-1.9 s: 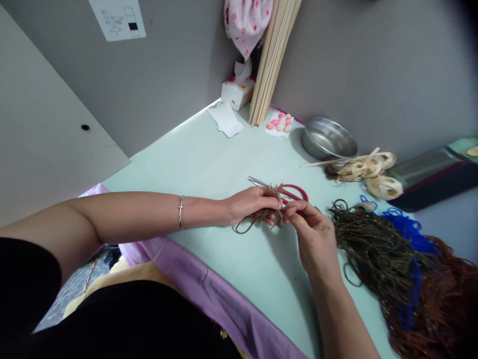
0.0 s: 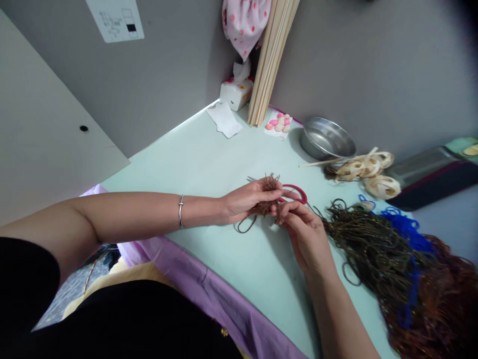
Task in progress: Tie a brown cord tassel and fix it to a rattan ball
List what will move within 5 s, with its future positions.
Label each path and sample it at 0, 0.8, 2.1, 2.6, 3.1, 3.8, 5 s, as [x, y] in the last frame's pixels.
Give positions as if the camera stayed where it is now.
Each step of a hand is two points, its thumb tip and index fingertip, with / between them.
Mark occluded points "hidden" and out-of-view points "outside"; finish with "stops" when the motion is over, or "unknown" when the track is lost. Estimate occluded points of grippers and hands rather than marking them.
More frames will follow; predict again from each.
left hand: [290, 193]/[282, 194] [290, 203]/[284, 199] [288, 198]/[280, 196] [289, 196]/[282, 198] [289, 185]/[281, 192] [290, 202]/[279, 199] [291, 193]/[282, 196]
right hand: [279, 211]/[284, 217] [288, 205]/[287, 206] [286, 206]/[281, 211] [284, 208]/[284, 209] [288, 205]/[287, 206] [286, 206]/[280, 217] [276, 212]/[278, 214]

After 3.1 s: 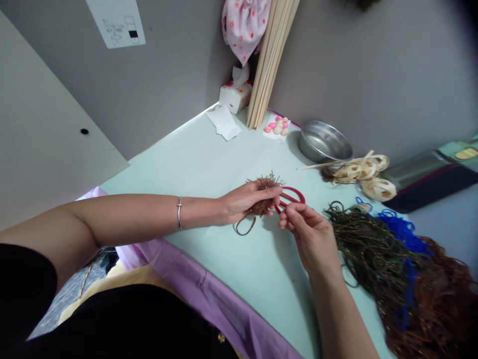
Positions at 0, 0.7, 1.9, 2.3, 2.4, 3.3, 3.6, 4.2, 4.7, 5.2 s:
brown cord tassel: [264, 195] [263, 205] [264, 200] [264, 201] [265, 204] [264, 204] [265, 204] [265, 204] [263, 197] [262, 199]
left hand: [288, 189]/[280, 195] [289, 206]/[277, 202] [290, 197]/[281, 200] [290, 203]/[282, 204] [290, 206]/[282, 209] [282, 209]/[280, 209] [287, 210]/[280, 210] [288, 211]/[279, 209] [286, 194]/[277, 196] [284, 198]/[279, 198]
right hand: [286, 208]/[286, 209] [284, 209]/[278, 220] [275, 214]/[277, 217] [308, 201]/[297, 204] [296, 204]/[286, 207] [280, 211]/[280, 209] [282, 211]/[280, 211] [280, 212]/[280, 209] [277, 211]/[276, 211] [285, 209]/[286, 205]

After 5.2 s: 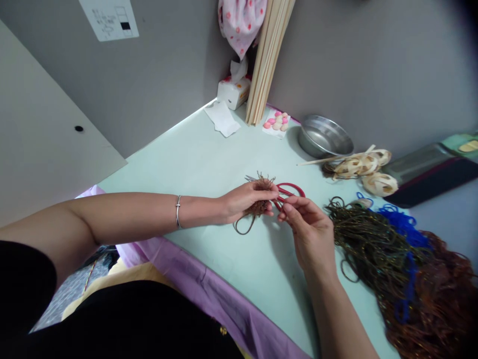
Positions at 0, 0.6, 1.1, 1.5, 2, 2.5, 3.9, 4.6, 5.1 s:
brown cord tassel: [261, 195] [261, 198] [259, 197] [262, 200] [264, 203] [264, 204] [264, 200] [270, 201] [279, 193]
left hand: [284, 194]/[278, 194] [279, 207]/[278, 199] [280, 195]/[272, 192] [283, 200]/[275, 197] [283, 207]/[280, 207] [282, 209]/[278, 209] [285, 193]/[277, 196] [289, 189]/[284, 186] [283, 196]/[282, 187]
right hand: [284, 205]/[286, 201] [293, 203]/[295, 200] [302, 200]/[300, 197] [284, 203]/[280, 210] [278, 208]/[280, 209] [279, 210]/[281, 211] [290, 205]/[294, 210] [285, 205]/[282, 209] [297, 202]/[294, 208]

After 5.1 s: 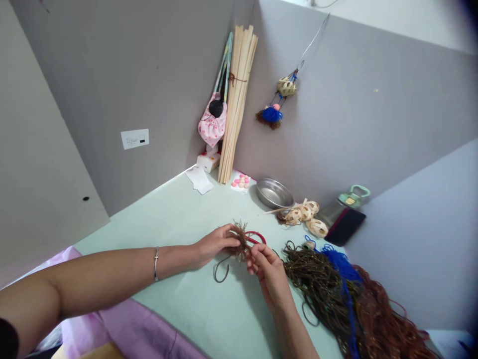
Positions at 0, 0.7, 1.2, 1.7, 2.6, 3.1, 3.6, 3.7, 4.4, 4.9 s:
brown cord tassel: [240, 242] [236, 234] [244, 259] [234, 252] [236, 244] [234, 242] [237, 238] [236, 240] [240, 240] [255, 237]
left hand: [243, 244]/[243, 237] [237, 234]/[236, 228] [251, 268]/[261, 260] [240, 253]/[245, 247] [236, 252]/[239, 246] [234, 246]/[239, 244] [236, 246]/[238, 240] [234, 239]/[236, 235] [245, 248]/[243, 243] [244, 235]/[239, 240]
right hand: [252, 249]/[252, 254] [243, 255]/[239, 255] [242, 257]/[240, 269] [271, 247]/[271, 259] [245, 250]/[247, 252] [246, 250]/[249, 251] [249, 248]/[252, 249] [250, 248]/[252, 249] [243, 249]/[245, 251] [258, 244]/[256, 254]

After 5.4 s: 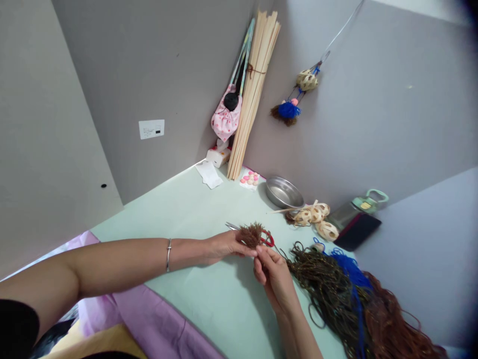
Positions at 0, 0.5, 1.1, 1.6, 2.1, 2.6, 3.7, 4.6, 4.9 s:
brown cord tassel: [252, 237] [255, 236] [255, 235] [246, 219] [262, 234] [256, 230] [257, 231] [254, 241] [255, 239]
left hand: [261, 256]/[262, 250] [255, 226]/[247, 224] [261, 245]/[256, 263] [254, 229]/[250, 232] [257, 230]/[248, 240] [255, 233]/[245, 239] [253, 230]/[246, 241] [256, 238]/[245, 249] [247, 213]/[237, 224]
right hand: [257, 245]/[257, 261] [260, 243]/[256, 252] [258, 244]/[253, 255] [250, 249]/[253, 235] [279, 241]/[281, 237] [255, 231]/[257, 225] [278, 236]/[276, 237] [257, 240]/[258, 238] [258, 241]/[259, 236]

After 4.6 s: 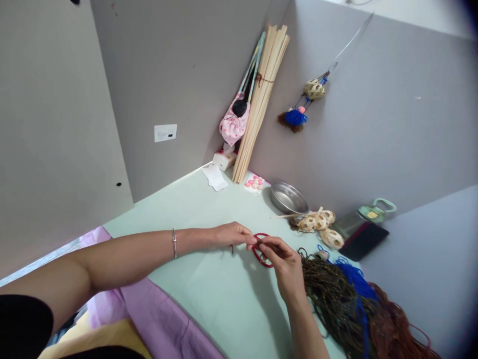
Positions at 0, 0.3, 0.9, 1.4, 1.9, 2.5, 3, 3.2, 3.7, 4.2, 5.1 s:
brown cord tassel: [258, 244] [259, 242] [249, 231] [242, 211] [249, 224] [246, 229] [249, 230] [248, 229] [251, 231] [253, 229] [243, 239]
red-handled scissors: [258, 246] [258, 246] [258, 245] [267, 242] [260, 254] [259, 256] [255, 255] [257, 255] [255, 253] [261, 252] [257, 253]
left hand: [261, 241]/[249, 252] [253, 216]/[243, 226] [250, 238]/[250, 241] [245, 216]/[240, 221] [252, 230]/[240, 234] [247, 240]/[234, 233] [254, 232]/[246, 241] [255, 234]/[241, 239] [254, 231]/[248, 242] [256, 226]/[252, 238] [252, 240]/[241, 245]
right hand: [262, 244]/[262, 242] [262, 245]/[263, 240] [266, 248]/[263, 234] [266, 251]/[272, 234] [254, 265]/[255, 238] [251, 259]/[246, 247] [248, 252]/[248, 239] [252, 253]/[246, 246] [249, 251]/[246, 244] [258, 250]/[249, 245] [251, 249]/[245, 244]

